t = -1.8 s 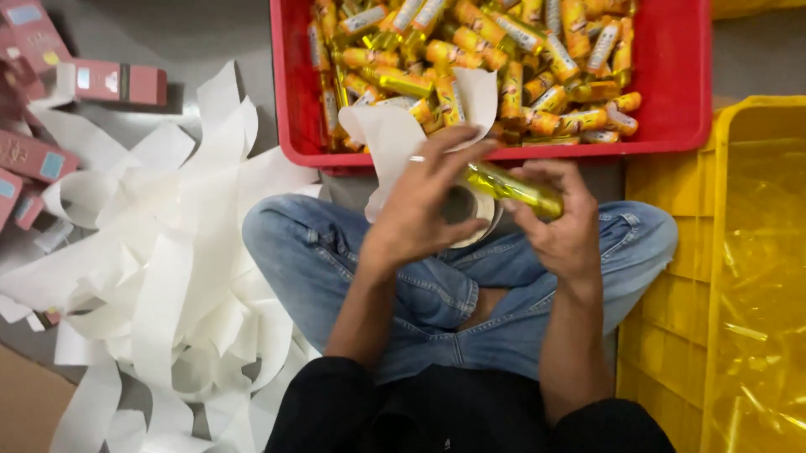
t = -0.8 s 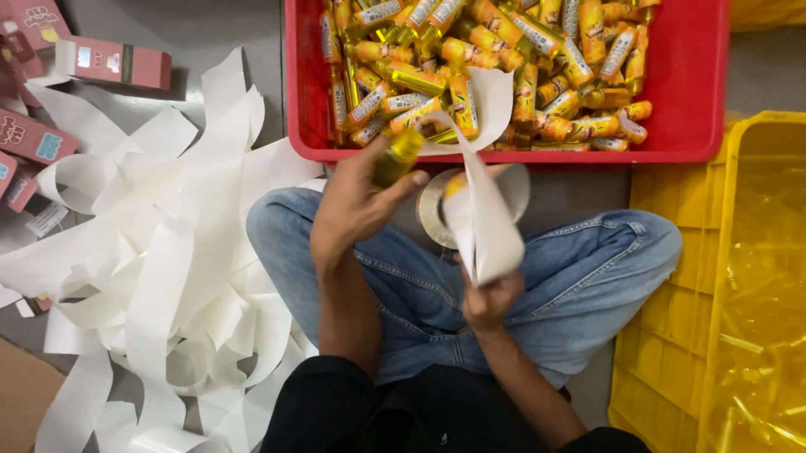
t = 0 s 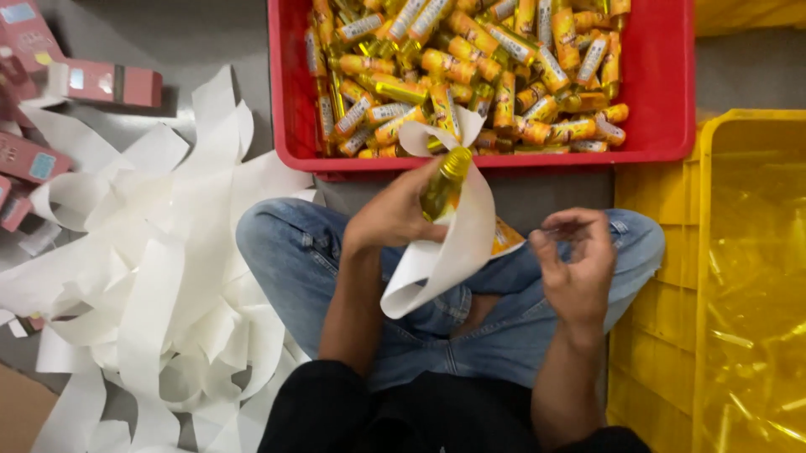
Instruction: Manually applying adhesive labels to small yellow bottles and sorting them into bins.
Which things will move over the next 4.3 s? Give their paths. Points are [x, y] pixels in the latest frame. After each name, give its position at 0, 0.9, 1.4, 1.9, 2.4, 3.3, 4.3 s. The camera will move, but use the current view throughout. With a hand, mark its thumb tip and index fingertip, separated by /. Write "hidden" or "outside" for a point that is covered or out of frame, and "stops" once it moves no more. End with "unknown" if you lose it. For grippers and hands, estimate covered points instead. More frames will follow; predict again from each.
small yellow bottle: [445, 184] [453, 179] [470, 195] [417, 162] [442, 167] [461, 168] [465, 171]
label roll with white backing strip: [456, 239] [468, 245] [475, 235] [470, 195] [451, 235] stops
orange printed label: [504, 238] [490, 211] [504, 206] [598, 216] [506, 202] [503, 195] [503, 194]
left hand: [458, 240]/[464, 178] [474, 230]/[477, 167] [469, 232]/[476, 191] [423, 200]/[411, 159] [487, 197]/[467, 182] [454, 174]/[488, 138] [450, 170]/[490, 140]
right hand: [530, 232]/[557, 218] [468, 232]/[489, 212] [497, 221]/[498, 223] [650, 190]/[635, 185] [497, 185]/[558, 110] [500, 191]/[534, 159] [490, 189]/[539, 152]

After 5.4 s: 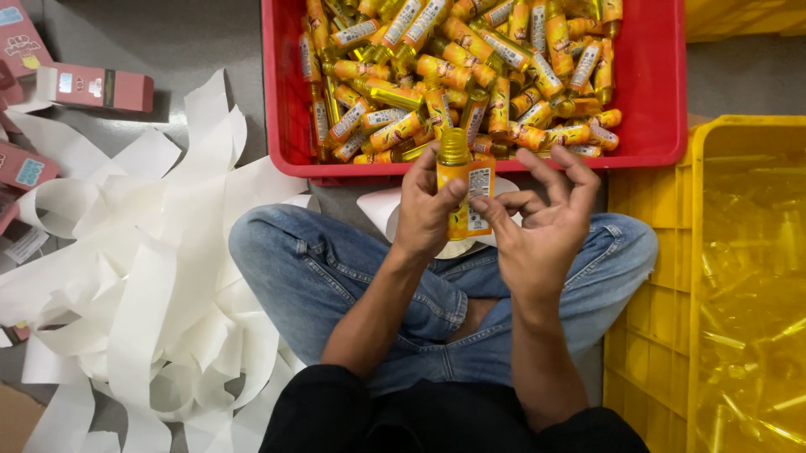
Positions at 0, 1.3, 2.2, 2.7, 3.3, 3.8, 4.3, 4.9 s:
small yellow bottle: [453, 180] [522, 104] stops
small yellow bottle: hidden hidden hidden [780, 234] [331, 146] [362, 155] [451, 209] [400, 178]
label roll with white backing strip: [451, 245] [451, 245] [451, 245] [451, 245] [475, 208] [479, 211] [451, 279] [431, 252]
orange printed label: hidden hidden hidden hidden hidden hidden [473, 257] [479, 226]
left hand: [463, 185]/[464, 149] [391, 163]/[418, 93] [406, 152]/[424, 124] [453, 174]/[472, 150] [339, 143]/[348, 131] [376, 154]/[381, 143] [459, 245]/[451, 207] [426, 228]/[427, 202]
right hand: [470, 194]/[559, 148] [688, 248]/[725, 241] [689, 268]/[712, 269] [730, 243]/[801, 241] [417, 209]/[400, 184] [516, 191]/[529, 187] [458, 311]/[456, 301] [416, 286]/[407, 282]

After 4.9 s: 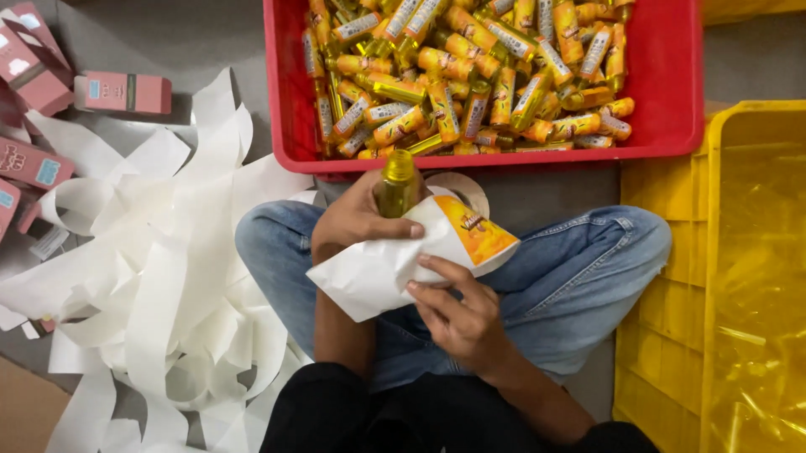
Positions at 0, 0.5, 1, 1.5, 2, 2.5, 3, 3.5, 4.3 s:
small yellow bottle: [398, 184] [444, 224] [438, 215] [398, 170] [425, 181] [405, 178] [400, 163] [429, 181] [427, 180]
label roll with white backing strip: [416, 258] [423, 284] [423, 284] [424, 232] [402, 258] stops
orange printed label: [476, 230] [480, 221] [508, 235] [612, 222] [503, 202] [488, 178] [538, 162] [484, 203] [481, 202]
left hand: [424, 233]/[425, 207] [458, 258]/[462, 224] [455, 247]/[466, 215] [423, 190]/[403, 150] [466, 210]/[458, 185] [458, 198]/[436, 184] [426, 164]/[424, 146] [422, 176]/[449, 136] [418, 177]/[448, 138]
right hand: [413, 290]/[403, 286] [471, 231]/[487, 230] [515, 211]/[517, 227] [688, 192]/[605, 178] [491, 201]/[512, 157] [476, 177]/[535, 112] [537, 164]/[569, 147] [491, 202]/[528, 162] [486, 199]/[530, 161]

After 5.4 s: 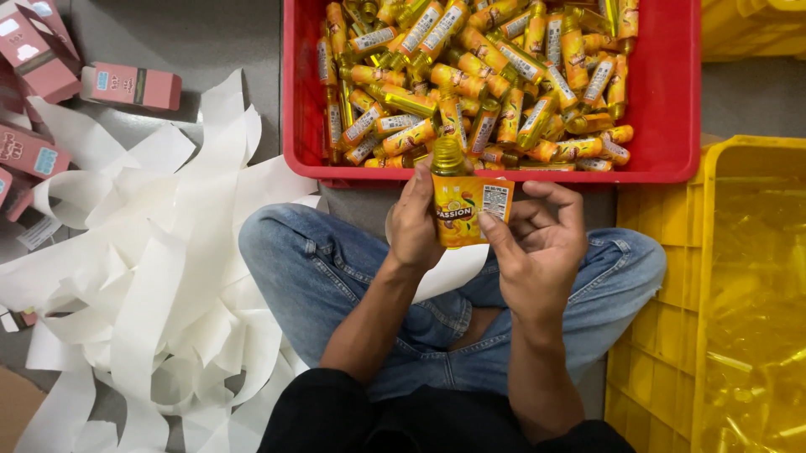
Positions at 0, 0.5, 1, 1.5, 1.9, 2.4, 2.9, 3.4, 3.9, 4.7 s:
small yellow bottle: [451, 193] [450, 191] [452, 195] [443, 110] [478, 125] stops
small yellow bottle: hidden hidden hidden hidden hidden [595, 217] [384, 166] [438, 220] [406, 201] [412, 215]
label roll with white backing strip: [453, 267] [453, 267] [453, 267] [453, 267] [453, 267] [453, 267] [446, 236] [478, 218] [458, 227] [463, 226]
orange printed label: [474, 210] [470, 208] [450, 204] hidden hidden hidden hidden hidden hidden hidden
left hand: [415, 169]/[456, 152] [445, 191]/[457, 154] [468, 193]/[467, 164] [432, 156]/[408, 117] [424, 163]/[429, 129] [505, 245]/[519, 190] [406, 186]/[413, 166] [469, 211]/[462, 207] [458, 208]/[437, 201] [463, 217]/[440, 210]
right hand: [483, 214]/[530, 184] [473, 211]/[533, 177] [447, 220]/[484, 177] [724, 280]/[753, 280] [687, 295]/[701, 292] [633, 256]/[651, 242] [486, 231]/[503, 218] [477, 258]/[485, 230] [474, 210]/[488, 182] [472, 209]/[495, 204]

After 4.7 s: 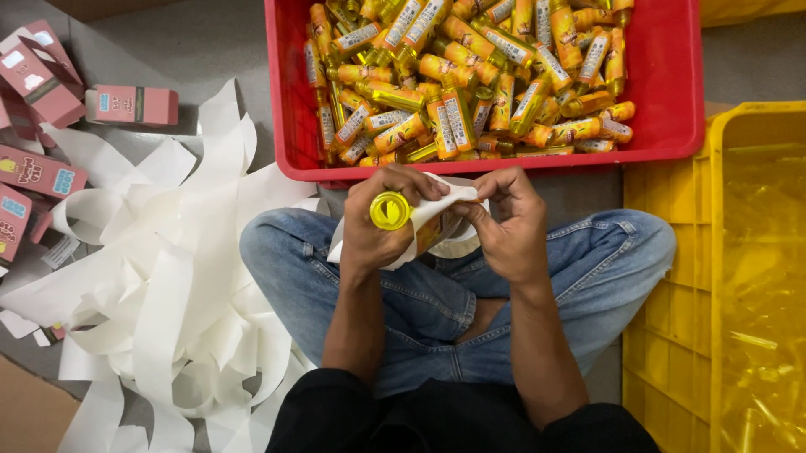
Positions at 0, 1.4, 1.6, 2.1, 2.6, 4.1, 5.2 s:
small yellow bottle: [390, 211] [426, 175] [429, 164] [456, 174] [456, 174] [448, 184] [410, 128]
label roll with white backing strip: [437, 220] [441, 246] stops
orange printed label: [436, 228] [503, 204] [521, 170] [506, 197] [502, 197] [463, 200] hidden
left hand: [443, 211]/[417, 205] [474, 201]/[450, 194] [478, 184]/[455, 168] [446, 176]/[479, 148] [442, 177]/[477, 143] [411, 161]/[456, 157] [398, 136]/[395, 118]
right hand: [453, 202]/[477, 196] [492, 195]/[552, 94] [510, 176]/[542, 151] [501, 191]/[542, 152] [495, 189]/[536, 152] [483, 206]/[548, 165] [655, 226]/[682, 213]

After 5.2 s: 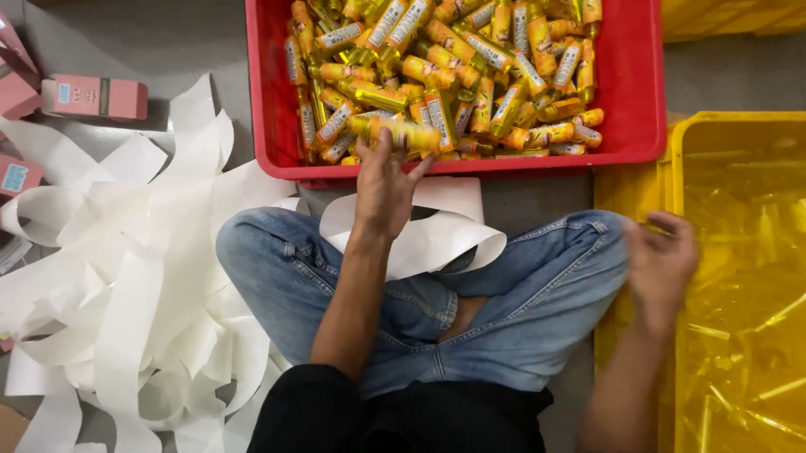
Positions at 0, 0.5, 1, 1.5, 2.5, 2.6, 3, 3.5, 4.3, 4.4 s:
small yellow bottle: [397, 132] [570, 57] stops
small yellow bottle: hidden hidden [741, 263] [407, 166] [468, 209] [447, 201] [303, 213] [97, 243] [103, 223] [261, 202]
label roll with white backing strip: [431, 233] [431, 233] [431, 233] [440, 239] [503, 237] [502, 237] [419, 238] [338, 278] [407, 168] [399, 170]
left hand: [387, 139]/[382, 122] [399, 161]/[414, 128] [430, 176]/[438, 141] [446, 187]/[438, 155] [512, 264]/[487, 204] [490, 248]/[475, 198] [352, 256]/[329, 229] [170, 247]/[146, 193] [156, 179]/[56, 183] [327, 209]/[283, 174]
right hand: [626, 229]/[650, 217] [681, 282]/[679, 279] [788, 276]/[764, 288] [470, 196]/[475, 180] [538, 185]/[551, 191] [526, 190]/[542, 195] [486, 163]/[500, 147] [437, 356]/[408, 268] [479, 161]/[470, 167] [446, 172]/[447, 191]

